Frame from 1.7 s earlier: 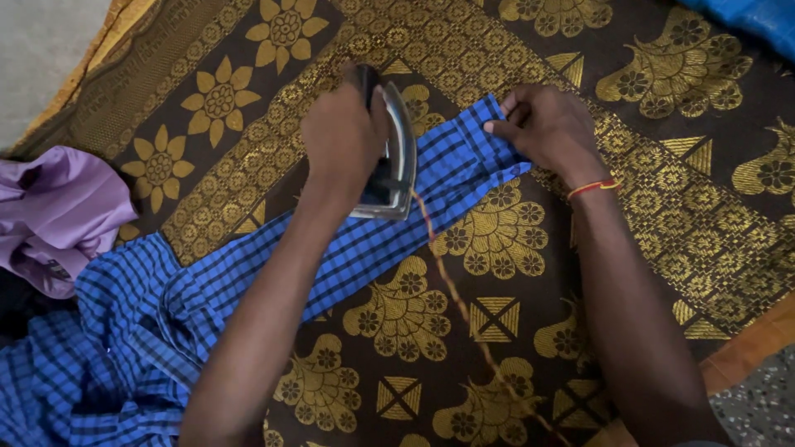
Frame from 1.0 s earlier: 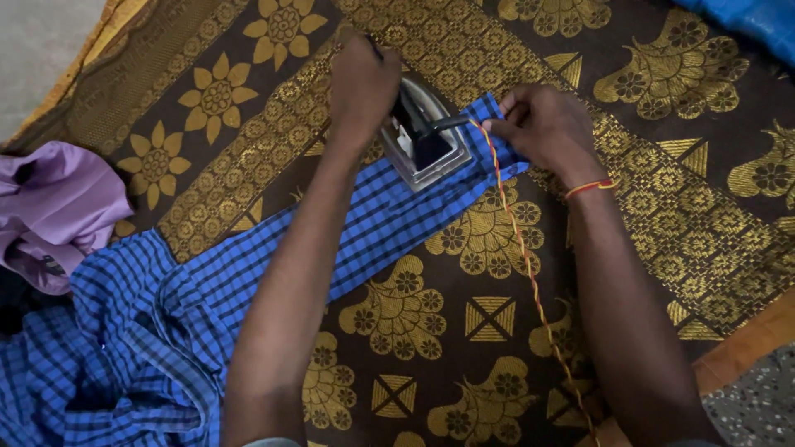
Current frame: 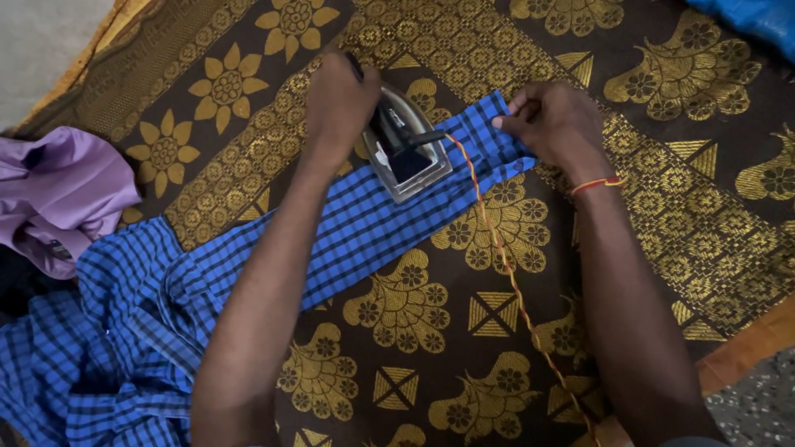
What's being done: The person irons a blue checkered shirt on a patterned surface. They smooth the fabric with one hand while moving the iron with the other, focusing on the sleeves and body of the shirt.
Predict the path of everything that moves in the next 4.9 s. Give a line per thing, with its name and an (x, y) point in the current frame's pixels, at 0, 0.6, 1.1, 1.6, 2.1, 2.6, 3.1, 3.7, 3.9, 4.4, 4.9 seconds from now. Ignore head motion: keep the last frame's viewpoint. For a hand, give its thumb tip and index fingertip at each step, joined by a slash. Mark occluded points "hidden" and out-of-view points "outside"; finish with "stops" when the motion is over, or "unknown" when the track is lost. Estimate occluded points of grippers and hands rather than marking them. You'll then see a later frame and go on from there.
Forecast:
black and silver clothes iron: (397, 139) (385, 144) (435, 158) (459, 129) (476, 121) (477, 132) (465, 132) (393, 79) (385, 21) outside (415, 14)
left hand: (371, 68)/(352, 72) (382, 96)/(363, 63) (460, 129)/(462, 76) (498, 91)/(489, 45) (515, 89)/(506, 59) (515, 98)/(506, 72) (497, 97)/(486, 70) (363, 22)/(338, 40) outside/(345, 15) (446, 2)/(415, 16) (469, 24)/(454, 55)
right hand: (500, 130)/(513, 123) (499, 130)/(513, 125) (536, 102)/(534, 98) (556, 88)/(556, 80) (570, 84)/(568, 73) (609, 42)/(594, 58) (600, 52)/(588, 71) (584, 59)/(574, 80) (591, 55)/(582, 75) (512, 92)/(515, 88) (532, 89)/(543, 84)

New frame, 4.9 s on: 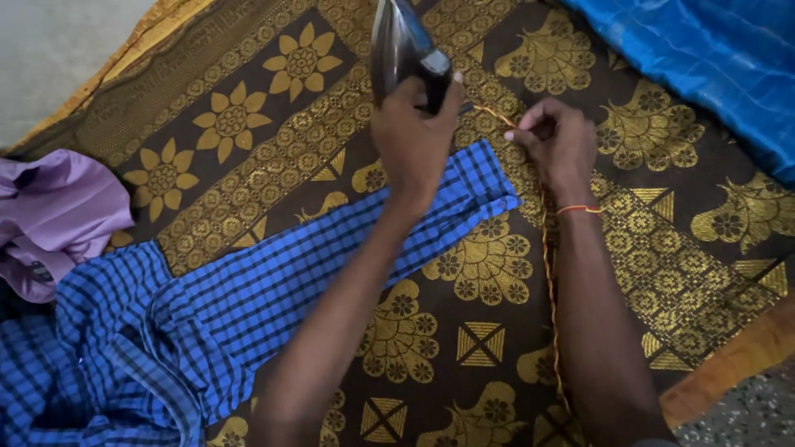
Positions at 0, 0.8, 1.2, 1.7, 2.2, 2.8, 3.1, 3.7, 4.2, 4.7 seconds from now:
black and silver clothes iron: (407, 60) (434, 91) (449, 126) stops
blue checkered shirt: (186, 317) (186, 317) (186, 317) (186, 317) outside outside outside outside outside outside
left hand: (456, 80)/(441, 104) (485, 127)/(466, 117) (385, 270)/(375, 251) (248, 442)/(231, 426) outside/(161, 446) outside outside outside outside outside
right hand: (513, 135)/(523, 131) (509, 139)/(520, 131) (504, 134)/(514, 130) (521, 172)/(547, 166) (551, 195)/(566, 201) (569, 211)/(579, 208) (549, 245)/(554, 239) (511, 274)/(501, 263) (256, 446)/(228, 445) (379, 371)/(396, 357)

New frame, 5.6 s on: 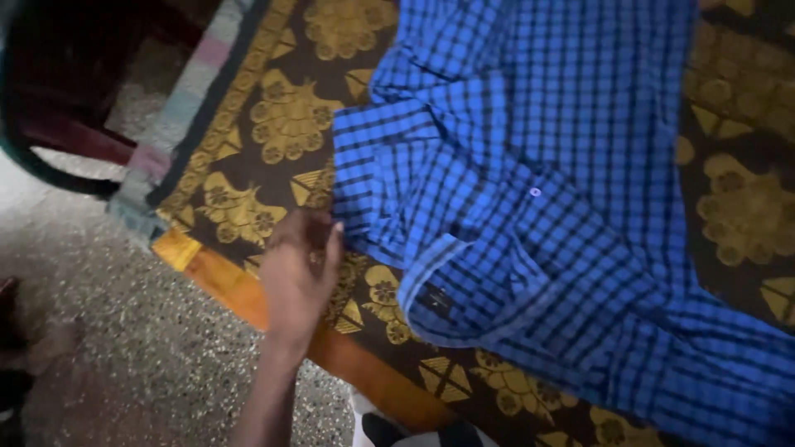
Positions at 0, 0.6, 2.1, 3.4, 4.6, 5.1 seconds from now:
blue checkered shirt: (534, 186) (526, 211) (495, 185) (467, 214) (459, 239) (471, 270)
left hand: (345, 228)/(331, 224) (336, 171)/(336, 173) (227, 244)/(222, 253) (317, 311)/(296, 305) (339, 380)/(352, 361) (315, 381)/(328, 366)
right hand: (747, 361)/(747, 361) (710, 351)/(719, 351) outside (535, 409)/(541, 389) (531, 438)/(543, 413) (600, 445)/(590, 428)

